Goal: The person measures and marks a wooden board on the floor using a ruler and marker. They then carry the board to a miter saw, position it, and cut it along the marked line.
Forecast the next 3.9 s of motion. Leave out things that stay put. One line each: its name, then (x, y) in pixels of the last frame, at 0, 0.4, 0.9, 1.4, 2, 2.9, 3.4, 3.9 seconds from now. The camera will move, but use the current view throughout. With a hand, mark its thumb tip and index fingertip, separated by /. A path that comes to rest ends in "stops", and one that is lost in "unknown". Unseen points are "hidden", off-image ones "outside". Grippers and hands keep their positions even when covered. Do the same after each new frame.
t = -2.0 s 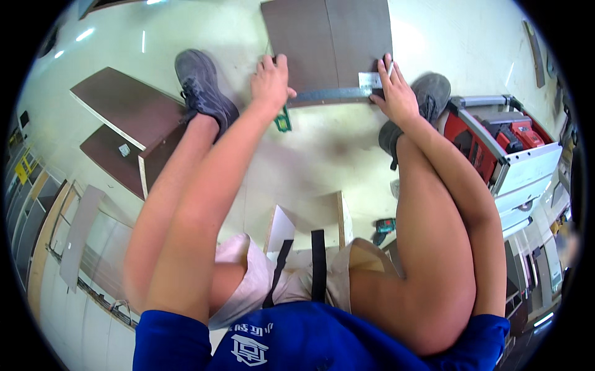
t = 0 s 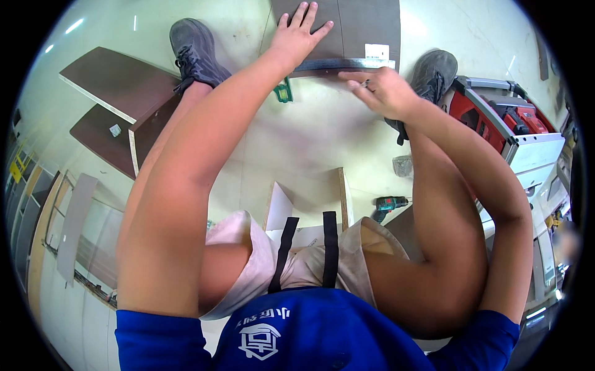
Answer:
white marker pen: (366, 83) (307, 82) (306, 86) (358, 84) (373, 86) (394, 86) (400, 86) (357, 83)
right hand: (351, 85)/(348, 80) (303, 83)/(310, 81) (299, 85)/(306, 84) (352, 80)/(357, 84) (367, 78)/(370, 84) (388, 78)/(388, 82) (394, 78)/(394, 82) (352, 76)/(353, 82)

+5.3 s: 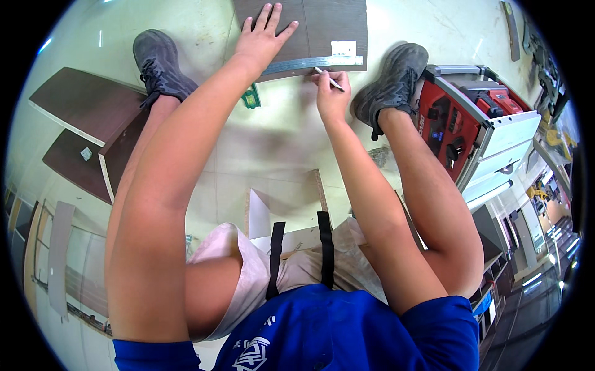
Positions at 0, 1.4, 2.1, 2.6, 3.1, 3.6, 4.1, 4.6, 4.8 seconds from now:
metal square ruler with green handle: (296, 63) (296, 63) (296, 63) (296, 63) (296, 63) (296, 63) (291, 67) (279, 69) (279, 74)
white marker pen: (329, 79) (373, 80) (299, 82) (269, 85) (359, 76) (388, 75) (365, 65) (354, 63) (342, 59)
right hand: (325, 72)/(326, 77) (369, 70)/(369, 74) (292, 76)/(294, 79) (261, 83)/(266, 84) (352, 68)/(351, 71) (386, 65)/(385, 59) (340, 62)/(371, 50) (326, 63)/(363, 48) (329, 57)/(366, 45)

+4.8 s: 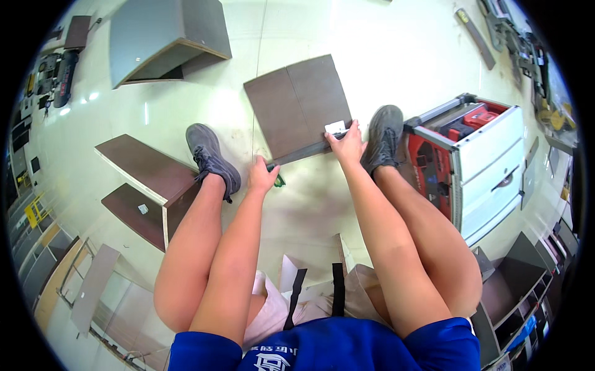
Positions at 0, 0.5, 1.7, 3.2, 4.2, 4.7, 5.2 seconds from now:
brown board with white label: (319, 98) (319, 98) (319, 98) (322, 101) (440, 205) (333, 341) outside
plain brown board: (276, 112) (276, 112) (276, 112) (278, 113) (209, 165) (379, 358) outside
metal square ruler with green handle: (297, 155) (246, 137) (133, 173) (220, 108) stops
white marker pen: (342, 134) (420, 108) (432, 180) (355, 119) hidden hidden outside
left hand: (279, 168)/(267, 164) (232, 165)/(230, 160) (142, 230)/(146, 228) (276, 129)/(267, 130) (224, 239)/(249, 168) (289, 368)/(324, 334) outside
right hand: (331, 135)/(358, 118) (400, 113)/(408, 100) (424, 188)/(422, 159) (348, 117)/(360, 104) (503, 234)/(485, 168) outside/(409, 341) outside

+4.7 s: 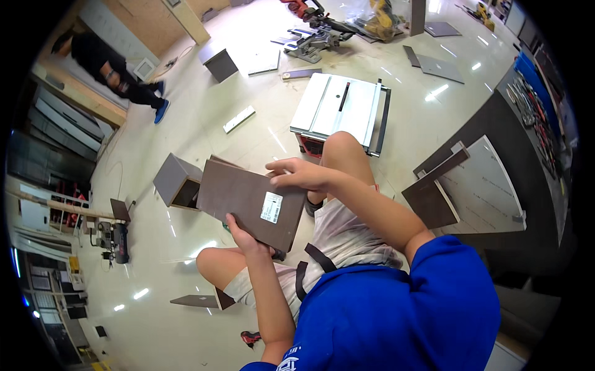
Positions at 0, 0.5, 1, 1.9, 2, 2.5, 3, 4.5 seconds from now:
brown board with white label: (249, 202) (251, 178) (255, 187) (235, 207) (230, 204) (199, 162) (203, 157) outside
plain brown board: (223, 162) (257, 218) (195, 149) (197, 146) (198, 146) (198, 145) (203, 147) outside
left hand: (226, 212)/(239, 196) (235, 203)/(235, 183) (243, 205)/(232, 193) (240, 227)/(229, 215) (239, 240)/(227, 228) (296, 302)/(300, 304) (248, 219)/(253, 225) (184, 41)/(185, 42)
right hand: (274, 178)/(270, 169) (303, 187)/(302, 163) (314, 191)/(309, 163) (295, 197)/(289, 190) (299, 193)/(291, 188) (241, 154)/(245, 150) (230, 150)/(234, 149) outside

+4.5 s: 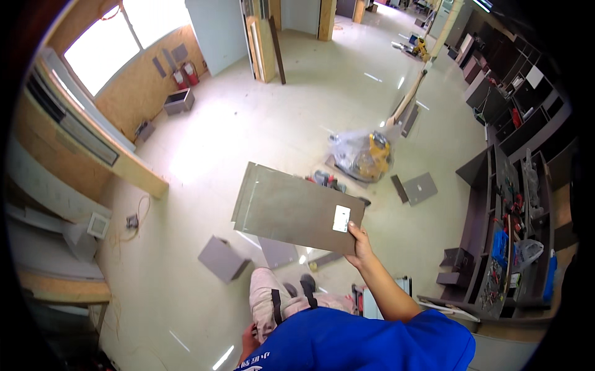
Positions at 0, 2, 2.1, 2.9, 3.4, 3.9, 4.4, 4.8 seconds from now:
brown board with white label: (302, 211) (325, 21) (325, 21) (343, 10) (363, 9) (376, 10) (397, 10) (406, 22)
plain brown board: (244, 193) hidden hidden hidden (361, 7) (374, 8) (394, 8) (403, 18)
left hand: (264, 331)/(257, 325) (320, 19)/(324, 20) (322, 18)/(326, 20) (340, 7)/(341, 10) (359, 6)/(361, 8) (373, 7)/(373, 9) (395, 8)/(394, 9) (405, 20)/(404, 21)
right hand: (349, 223)/(340, 220) (327, 26)/(328, 30) (328, 26)/(329, 30) (357, 52)/(355, 53) (383, 34)/(383, 35) (385, 37)/(385, 37) (403, 30)/(403, 32) (410, 26)/(410, 26)

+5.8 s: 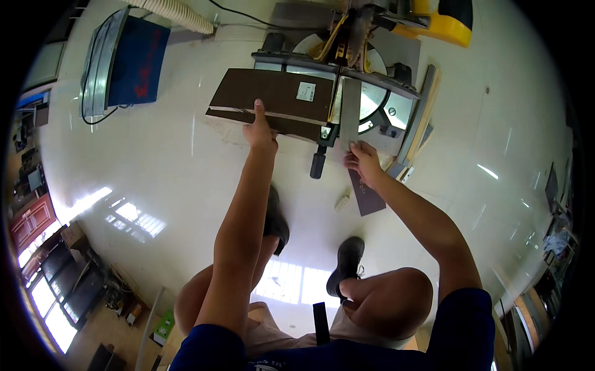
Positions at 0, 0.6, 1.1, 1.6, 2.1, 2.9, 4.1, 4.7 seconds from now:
brown board with white label: (272, 95) (282, 86) (281, 88) (286, 88) stops
plain brown board: (274, 123) (280, 119) (277, 125) (281, 126) (232, 149) (244, 141) stops
white marker pen: hidden hidden hidden (347, 103) (344, 105) (349, 107) (362, 99) (359, 99)
narrow brown wood offcut: (350, 113) (440, 177) stops
left hand: (259, 98)/(259, 107) (272, 104)/(270, 103) (275, 109)/(270, 115) (275, 114)/(269, 118) (219, 152)/(216, 160) (260, 117)/(230, 98) (262, 105)/(238, 88) (261, 106)/(237, 88)
right hand: (350, 143)/(348, 147) (428, 189)/(423, 189) (424, 182)/(428, 175) (331, 123)/(332, 99) (329, 122)/(331, 100) (334, 123)/(335, 102) (339, 124)/(345, 94) (337, 124)/(343, 95)

